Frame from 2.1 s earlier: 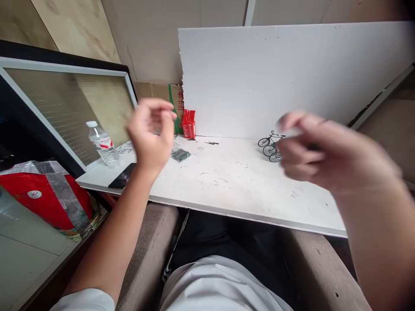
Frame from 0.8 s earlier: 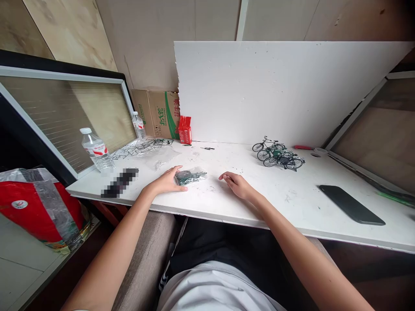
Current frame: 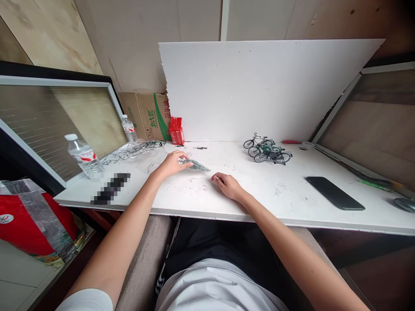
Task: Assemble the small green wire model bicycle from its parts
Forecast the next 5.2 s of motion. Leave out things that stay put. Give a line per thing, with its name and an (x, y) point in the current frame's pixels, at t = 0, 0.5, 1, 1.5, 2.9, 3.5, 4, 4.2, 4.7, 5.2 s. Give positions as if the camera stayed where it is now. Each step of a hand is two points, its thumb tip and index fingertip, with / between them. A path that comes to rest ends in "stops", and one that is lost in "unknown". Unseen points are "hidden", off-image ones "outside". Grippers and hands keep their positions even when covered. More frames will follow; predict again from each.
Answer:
small clear plastic parts bag: (195, 165) (199, 162) (200, 160) (202, 162) (206, 162) (206, 160) stops
left hand: (193, 164)/(189, 161) (195, 155)/(197, 153) (200, 149)/(202, 152) (205, 155)/(204, 150) (204, 155)/(204, 152) (204, 152)/(205, 150) (206, 150)/(206, 148) (205, 149)/(206, 148) (199, 149)/(199, 146) (199, 151)/(199, 148)
right hand: (216, 179)/(212, 181) (216, 180)/(212, 181) (213, 181)/(213, 174) (209, 171)/(212, 176) (215, 173)/(213, 173) (210, 173)/(214, 176) (213, 166)/(220, 174) (215, 165)/(221, 173) (215, 167)/(219, 173) (219, 170)/(218, 171)

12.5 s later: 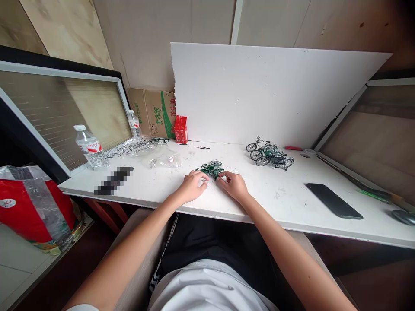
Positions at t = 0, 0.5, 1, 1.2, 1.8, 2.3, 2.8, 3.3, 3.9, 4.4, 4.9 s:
green model bicycle frame: (211, 169) (211, 169) (211, 169) (211, 169) (211, 169) (211, 172) (210, 172) (208, 173) (205, 173) stops
left hand: (206, 181)/(209, 180) (206, 186)/(210, 175) (209, 189)/(214, 177) (208, 187)/(212, 179) (207, 186)/(211, 182) (205, 185)/(212, 178) (205, 178)/(202, 168) (206, 178)/(204, 175) (201, 172)/(201, 175) (196, 167)/(196, 171) (196, 168)/(198, 171)

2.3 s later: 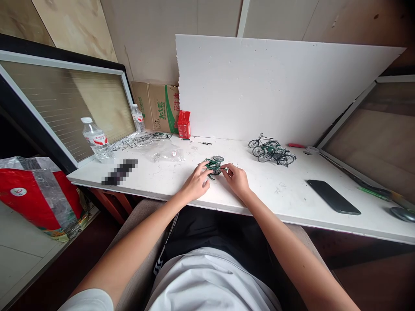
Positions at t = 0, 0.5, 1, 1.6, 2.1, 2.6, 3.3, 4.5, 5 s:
green model bicycle frame: (213, 167) (213, 166) (211, 167) (209, 167) (207, 168) (206, 168) (204, 169) (205, 166) (202, 165)
small black spoked wheel: hidden hidden hidden hidden hidden (220, 169) (236, 167) stops
left hand: (208, 180)/(214, 172) (208, 172)/(205, 162) (209, 173)/(207, 169) (205, 166)/(204, 169) (200, 161)/(199, 166) (199, 162)/(201, 166) (200, 161)/(201, 167) (204, 165)/(202, 168) (201, 163)/(195, 164)
right hand: (223, 170)/(221, 169) (222, 166)/(223, 171) (221, 166)/(222, 169) (218, 170)/(218, 173) (225, 175)/(220, 168) (224, 175)/(220, 172) (242, 171)/(238, 168) (226, 175)/(222, 173) (226, 175)/(223, 174)

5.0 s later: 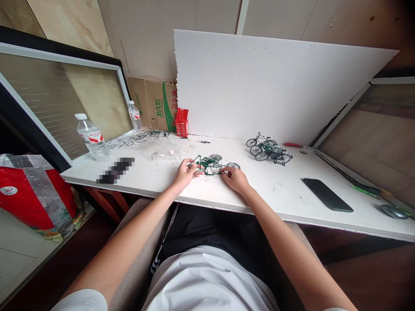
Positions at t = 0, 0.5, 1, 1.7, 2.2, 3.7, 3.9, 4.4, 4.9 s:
small black spoked wheel: (211, 170) (211, 170) (211, 170) (195, 167) stops
left hand: (199, 162)/(193, 163) (193, 159)/(195, 164) (196, 160)/(191, 157) (203, 171)/(194, 163) (202, 169)/(197, 163) (204, 167)/(202, 163) stops
right hand: (224, 173)/(221, 172) (224, 173)/(220, 172) (224, 173)/(221, 172) (223, 174)/(219, 170) (226, 166)/(225, 164) (218, 165)/(218, 168) (219, 165)/(218, 165) (216, 168)/(216, 173) (216, 167)/(216, 173)

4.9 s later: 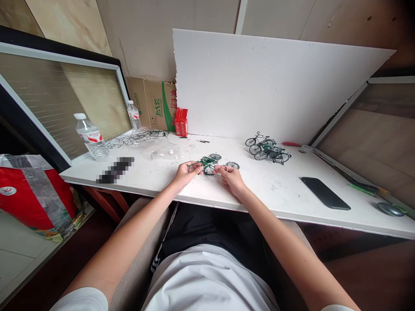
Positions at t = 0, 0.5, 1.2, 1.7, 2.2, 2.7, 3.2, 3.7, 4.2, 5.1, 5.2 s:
small black spoked wheel: (194, 167) (195, 169) (194, 169) (189, 165) (187, 164) (185, 163) (184, 163) (196, 166) (201, 170) (207, 172) (207, 172)
small green bicycle fork and fender piece: hidden hidden hidden (206, 171) (206, 171) (206, 171) (202, 170) (207, 162) (212, 168) (215, 170) (214, 171)
left hand: (204, 167)/(200, 164) (206, 170)/(203, 167) (207, 168)/(206, 171) (200, 161)/(201, 164) (197, 159)/(196, 165) (194, 157)/(194, 163) (194, 157)/(193, 163) (209, 166)/(207, 169) (214, 173)/(212, 172) (208, 167)/(212, 171) (208, 168)/(211, 172)
right hand: (215, 166)/(215, 172) (214, 168)/(212, 173) (213, 169)/(210, 175) (225, 171)/(222, 171) (221, 173)/(220, 172) (205, 168)/(201, 170) (202, 168)/(202, 172) (210, 159)/(205, 159) (211, 165)/(210, 167) stops

